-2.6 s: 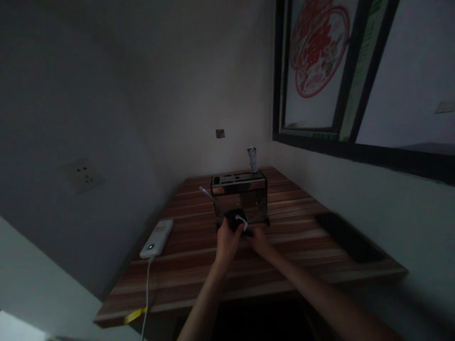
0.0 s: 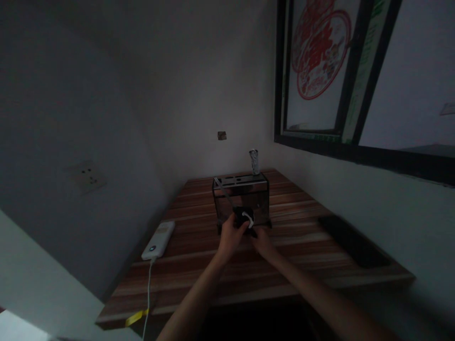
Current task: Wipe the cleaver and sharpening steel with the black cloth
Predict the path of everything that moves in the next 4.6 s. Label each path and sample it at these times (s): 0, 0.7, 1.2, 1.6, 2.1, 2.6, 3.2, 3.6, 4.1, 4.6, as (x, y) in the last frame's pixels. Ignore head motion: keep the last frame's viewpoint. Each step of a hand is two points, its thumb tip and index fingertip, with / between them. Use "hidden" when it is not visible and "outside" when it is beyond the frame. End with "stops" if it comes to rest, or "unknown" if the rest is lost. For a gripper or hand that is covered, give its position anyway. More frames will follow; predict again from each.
black cloth with white trim: (244, 218) (240, 219) (221, 205) (203, 191) (224, 197) (244, 218) (242, 215) (226, 205) (210, 186) (235, 206)
sharpening steel with black handle: (235, 208) (232, 210) (229, 214) (228, 215) (233, 211) (235, 209) (235, 210) (232, 213) (231, 212) (237, 209)
left hand: (247, 222)/(244, 214) (243, 222)/(241, 216) (224, 206)/(221, 201) (208, 190)/(206, 188) (227, 199)/(225, 195) (247, 221)/(244, 215) (245, 218)/(242, 212) (229, 206)/(228, 202) (211, 187)/(212, 185) (236, 206)/(237, 206)

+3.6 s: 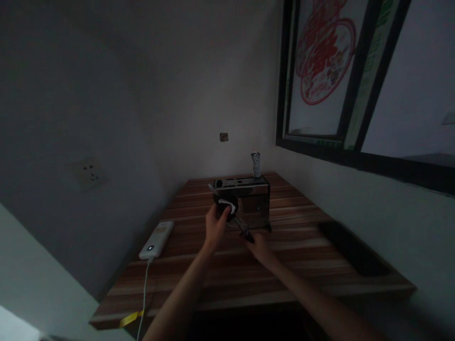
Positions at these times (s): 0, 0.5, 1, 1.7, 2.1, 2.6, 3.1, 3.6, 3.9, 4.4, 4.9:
black cloth with white trim: (226, 207) (211, 187) (236, 208) (247, 221) (244, 221) (226, 208) (208, 189) (231, 208) (246, 225) (246, 226) (239, 221)
left hand: (229, 207)/(228, 203) (211, 188)/(213, 186) (236, 208)/(237, 208) (249, 226)/(248, 219) (246, 224)/(243, 220) (230, 210)/(228, 206) (211, 190)/(210, 188) (233, 210)/(232, 208) (249, 229)/(247, 226) (249, 230)/(246, 226) (242, 223)/(240, 223)

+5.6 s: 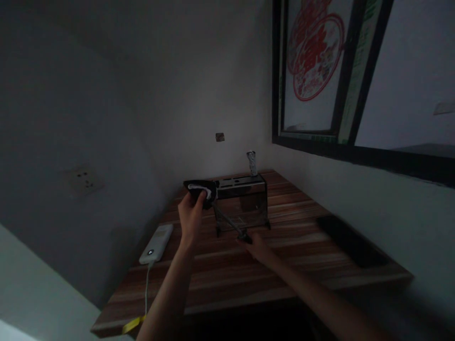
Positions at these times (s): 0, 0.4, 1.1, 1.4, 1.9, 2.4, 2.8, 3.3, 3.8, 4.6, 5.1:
black cloth with white trim: (200, 191) (225, 210) (238, 225) (239, 225) (220, 213) (198, 195) (243, 223) (240, 226) (233, 223) (180, 194) (201, 214)
sharpening steel with black handle: (224, 217) (228, 217) (226, 216) (227, 216) (225, 219) (226, 220) (233, 213) (228, 215) (226, 216) (217, 220) (227, 215)
left hand: (204, 192)/(204, 191) (228, 212)/(227, 211) (243, 229)/(240, 225) (243, 230)/(240, 226) (224, 215)/(221, 212) (202, 195)/(202, 195) (244, 225)/(242, 222) (243, 228)/(241, 227) (237, 224)/(236, 223) (183, 192)/(182, 191) (203, 212)/(204, 212)

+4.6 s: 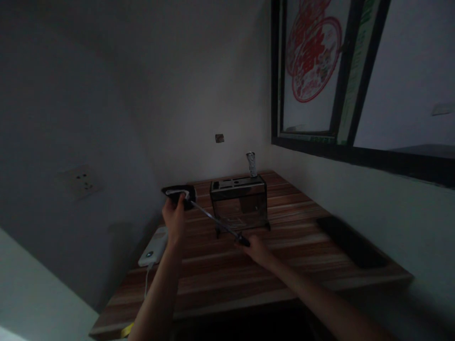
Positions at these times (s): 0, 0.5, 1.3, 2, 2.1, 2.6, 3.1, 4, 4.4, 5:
black cloth with white trim: (180, 195) (200, 214) (214, 219) (228, 225) (230, 226) (231, 229) (231, 231) (231, 234) (226, 231) (199, 209)
sharpening steel with black handle: (216, 221) (227, 215) (229, 213) (227, 215) (226, 216) (223, 218) (222, 220) (221, 223) stops
left hand: (182, 193)/(181, 192) (203, 213)/(204, 213) (214, 219)/(214, 217) (226, 227)/(227, 227) (228, 228)/(229, 227) (229, 230)/(232, 228) (236, 234)/(232, 228) (237, 236)/(233, 230) (232, 231)/(228, 225) (202, 207)/(201, 208)
right hand: (235, 245)/(238, 248) (239, 239)/(241, 241) (240, 237)/(242, 241) (240, 238)/(241, 244) (240, 239)/(241, 244) (237, 242)/(238, 245) (238, 244)/(236, 242) (237, 249)/(238, 251) stops

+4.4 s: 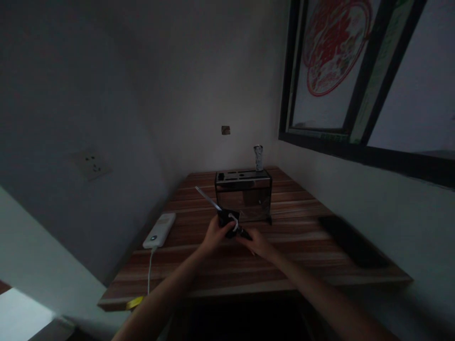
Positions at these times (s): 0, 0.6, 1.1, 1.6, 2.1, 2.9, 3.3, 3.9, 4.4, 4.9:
black cloth with white trim: (229, 222) (203, 199) (195, 190) (222, 209) (236, 222) (225, 216) (205, 198) (197, 189) (237, 218) (237, 222)
left hand: (234, 222)/(231, 217) (207, 197)/(205, 198) (200, 186)/(200, 186) (227, 206)/(225, 205) (242, 223)/(238, 218) (230, 213)/(227, 213) (210, 195)/(208, 195) (202, 185)/(201, 186) (242, 217)/(238, 216) (242, 222)/(238, 217)
right hand: (236, 239)/(236, 239) (236, 239)/(244, 244) (236, 239)/(246, 245) (238, 238)/(243, 242) (238, 237)/(240, 240) (236, 237)/(236, 237) (236, 239)/(244, 243) stops

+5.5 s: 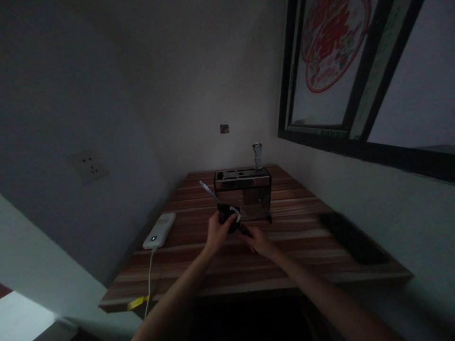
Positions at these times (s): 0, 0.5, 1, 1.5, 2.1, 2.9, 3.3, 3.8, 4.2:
black cloth with white trim: (230, 217) (200, 191) (192, 187) (238, 219) (236, 221) (203, 195) (192, 185) (211, 197) (236, 221)
left hand: (235, 215)/(232, 214) (205, 187)/(203, 187) (198, 184)/(197, 184) (243, 220)/(239, 216) (242, 221)/(239, 216) (208, 192)/(207, 194) (198, 181)/(197, 182) (217, 194)/(216, 194) (243, 223)/(240, 219)

